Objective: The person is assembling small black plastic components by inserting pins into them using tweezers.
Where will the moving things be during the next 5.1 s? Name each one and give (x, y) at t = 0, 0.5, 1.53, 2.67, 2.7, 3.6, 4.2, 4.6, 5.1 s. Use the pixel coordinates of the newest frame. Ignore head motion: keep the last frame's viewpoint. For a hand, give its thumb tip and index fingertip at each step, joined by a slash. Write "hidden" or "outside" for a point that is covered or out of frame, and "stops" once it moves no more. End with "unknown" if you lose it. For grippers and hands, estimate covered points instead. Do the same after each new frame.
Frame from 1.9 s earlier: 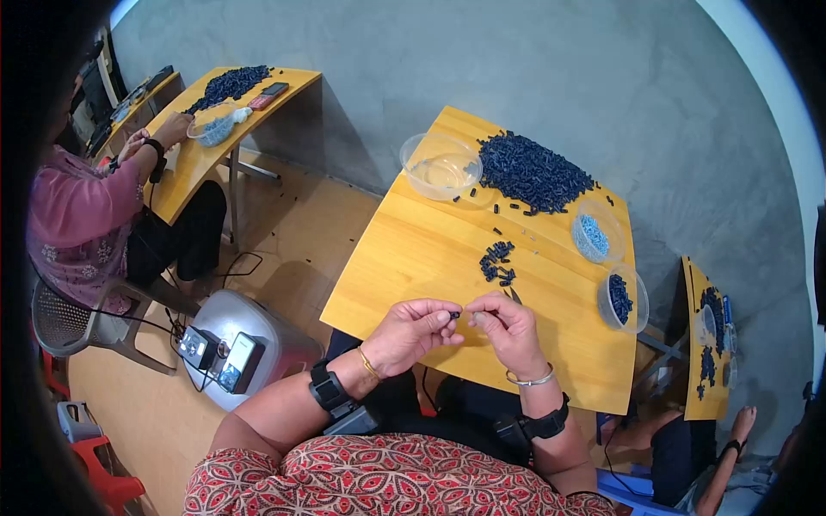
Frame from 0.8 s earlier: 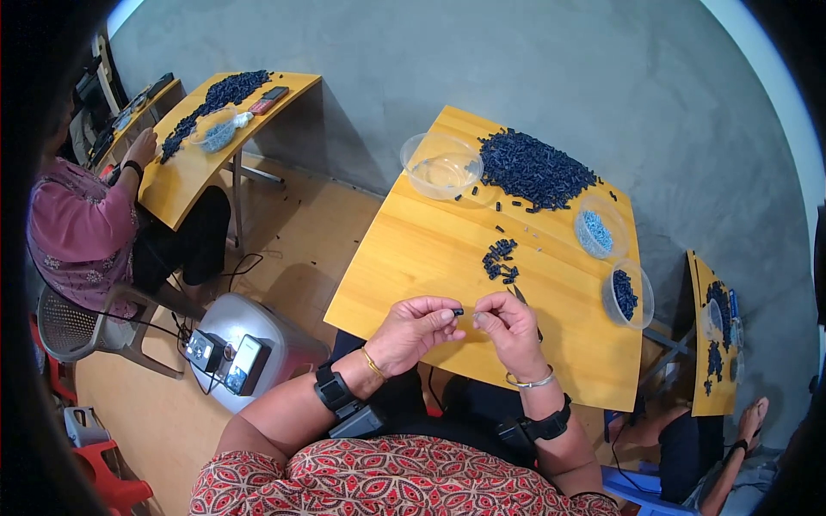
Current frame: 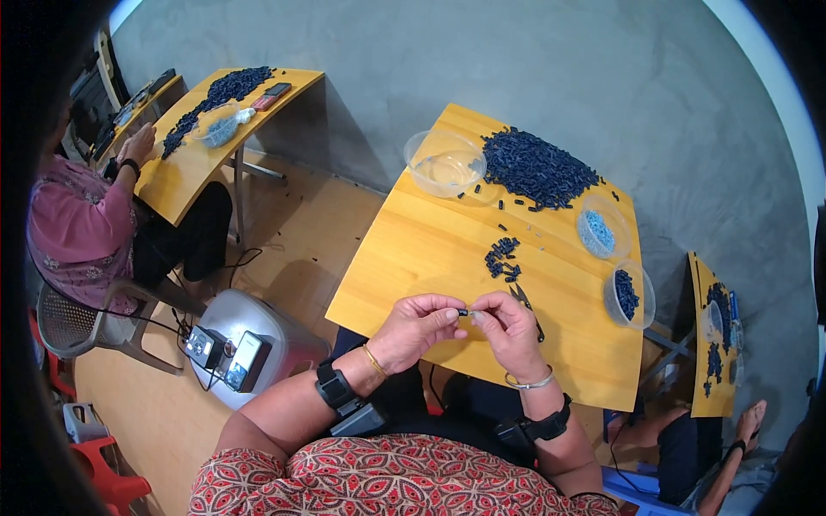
small black plastic housing: (462, 312) (463, 312) (463, 313) (462, 312) (462, 312) (447, 310) (432, 307) stops
left hand: (448, 314)/(460, 308) (449, 315)/(460, 307) (450, 315)/(457, 313) (447, 314)/(458, 313) (447, 314)/(458, 313) (438, 314)/(445, 311) (421, 308)/(431, 304) stops
right hand: (476, 317)/(475, 311) (474, 318)/(473, 312) (476, 317)/(474, 313) (482, 320)/(483, 314) (483, 320)/(485, 314) (503, 282)/(502, 281) (496, 213)/(502, 206) (511, 216)/(516, 210) (459, 208)/(470, 202)

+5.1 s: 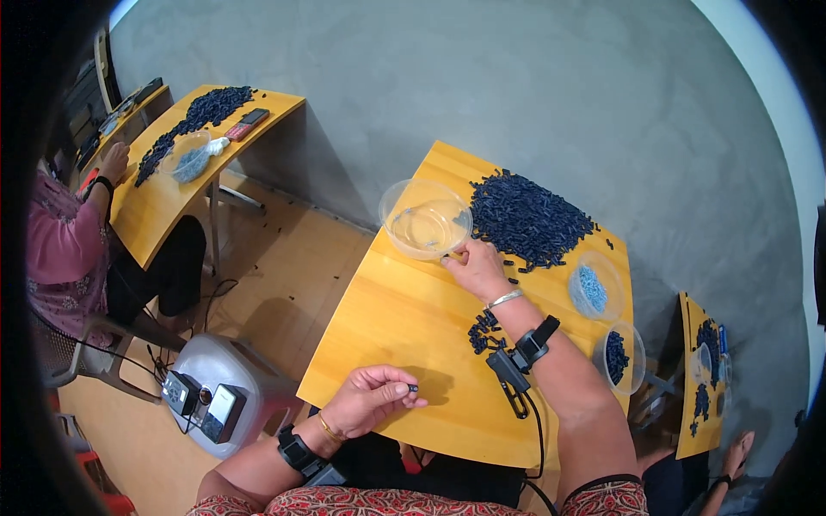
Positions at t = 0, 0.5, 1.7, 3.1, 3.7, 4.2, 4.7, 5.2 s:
small black plastic housing: (412, 387) (414, 388) (417, 388) (461, 418) (478, 423) (471, 422) stops
small black plastic insert: (444, 257) (439, 255) hidden (521, 476) (516, 482) (505, 484) (495, 481) (482, 474)
left hand: (399, 389)/(410, 384) (401, 390)/(413, 384) (403, 389)/(415, 385) (443, 416)/(457, 412) (461, 428)/(474, 417) (459, 427)/(468, 416) (460, 429)/(466, 423) (457, 427)/(464, 423)
right hand: (443, 265)/(456, 258) (440, 266)/(451, 260) (461, 259)/(461, 257) (517, 426)/(507, 417) (516, 431)/(509, 425) (513, 430)/(505, 431) (505, 428)/(498, 429) (485, 423)/(486, 430)

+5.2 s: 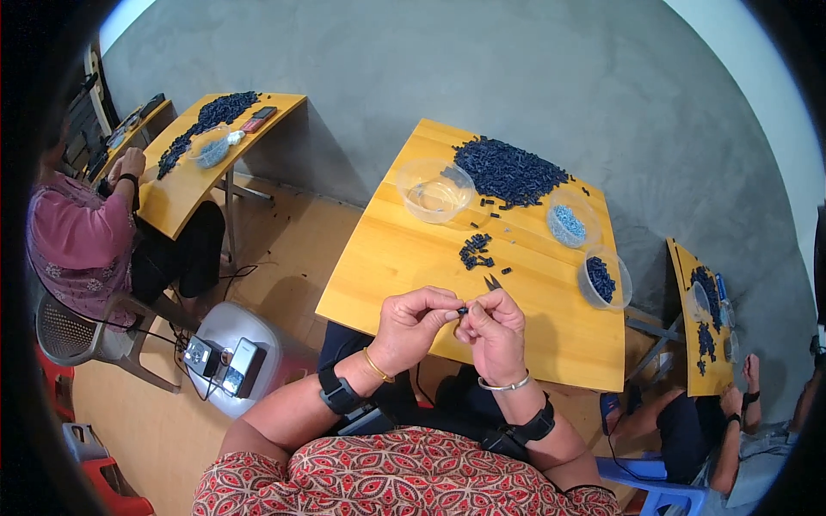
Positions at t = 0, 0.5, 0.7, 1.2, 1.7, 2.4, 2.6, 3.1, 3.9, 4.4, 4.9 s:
small black plastic housing: (461, 311) (458, 303) (459, 303) (448, 309) (446, 312) hidden hidden hidden (465, 316) (468, 330) (474, 344)
small black plastic insert: (466, 311) (465, 303) (464, 305) hidden hidden hidden hidden hidden (475, 317) (475, 328) (478, 328)
left hand: (450, 315)/(455, 308) (449, 307)/(455, 301) (448, 307)/(454, 298) (444, 314)/(448, 311) (441, 316)/(445, 311) (434, 318)/(434, 319) (432, 319)/(433, 320) (433, 312)/(433, 308) (450, 311)/(466, 313) (458, 336)/(462, 342) (465, 345)/(467, 361)
right hand: (473, 306)/(476, 313) (474, 306)/(473, 301) (466, 314)/(468, 313) (454, 317)/(456, 314) (462, 300)/(463, 295) (444, 296)/(445, 302) (441, 298)/(443, 304) (450, 290)/(446, 290) (483, 324)/(483, 317) (484, 336)/(487, 326) (481, 351)/(483, 344)

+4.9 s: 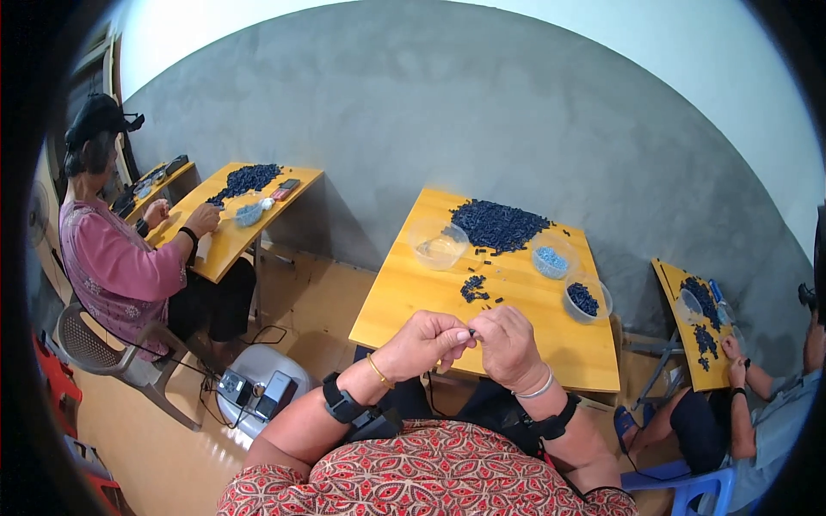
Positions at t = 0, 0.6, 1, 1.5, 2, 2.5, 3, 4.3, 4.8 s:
black thread snips: hidden hidden hidden hidden (496, 321) (503, 314) (471, 322) (461, 322) hidden
small black plastic housing: (471, 333) (477, 321) (468, 320) (474, 325) (446, 312) (444, 308) (437, 302) (443, 305) (444, 306)
left hand: (465, 334)/(468, 348) (470, 331)/(473, 325) (469, 330)/(462, 322) (470, 337)/(473, 333) (441, 321)/(448, 316) (435, 315)/(448, 312) (429, 310)/(445, 307) (434, 315)/(445, 308) (435, 317)/(445, 309)
right hand: (477, 338)/(476, 328) (483, 327)/(484, 320) (493, 320)/(493, 310) (484, 324)/(485, 318) (504, 321)/(510, 315) (507, 328)/(508, 319) (473, 332)/(466, 310) (476, 337)/(456, 310) (476, 342)/(455, 309)

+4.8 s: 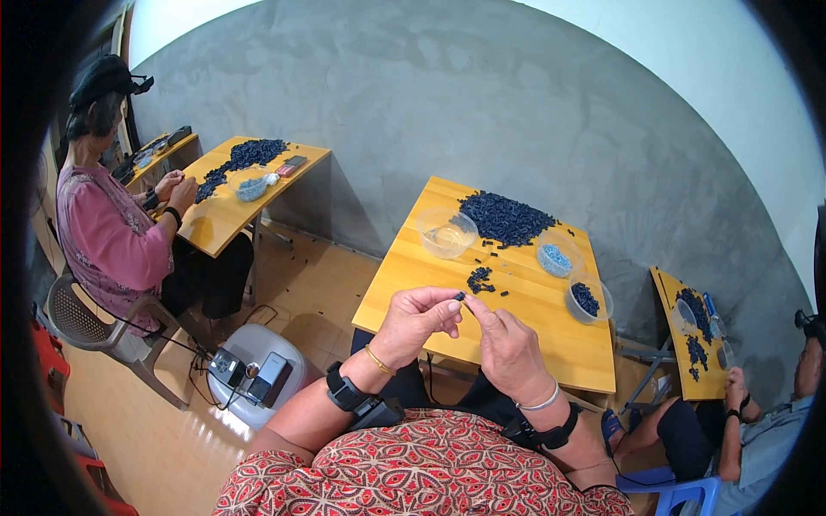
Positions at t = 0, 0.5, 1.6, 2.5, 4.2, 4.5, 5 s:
small black plastic housing: (460, 295) (460, 299) (459, 296) (465, 314) (457, 298) stops
left hand: (450, 306)/(460, 299) (450, 306)/(461, 303) (450, 306)/(459, 299) (450, 312)/(465, 318) (446, 304)/(457, 302) stops
right hand: (489, 334)/(472, 299) (488, 335)/(472, 300) (489, 334)/(472, 302) (474, 323)/(475, 299) (481, 325)/(468, 300) (484, 331)/(469, 300) (475, 329)/(461, 291)

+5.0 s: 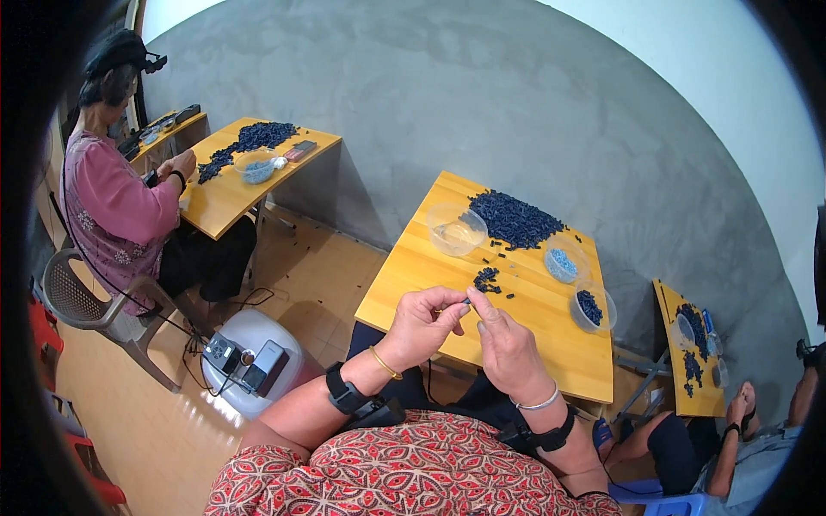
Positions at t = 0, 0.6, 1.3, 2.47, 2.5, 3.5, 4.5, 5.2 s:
black thread snips: hidden hidden (482, 284) (528, 322) stops
small black plastic housing: (466, 301) (470, 286) (471, 274) (462, 299) (462, 300) (466, 313) hidden hidden
left hand: (463, 310)/(469, 305) (464, 295)/(466, 287) (458, 283)/(461, 279) (450, 302)/(459, 307) (451, 303)/(460, 308) (454, 310)/(467, 315) (446, 317)/(453, 324) (439, 309)/(447, 312)
right hand: (484, 331)/(474, 291) (486, 315)/(481, 280) (477, 297)/(473, 273) (475, 318)/(479, 288) (470, 318)/(474, 287) (458, 325)/(463, 305) (453, 323)/(456, 317) (557, 282)/(556, 275)

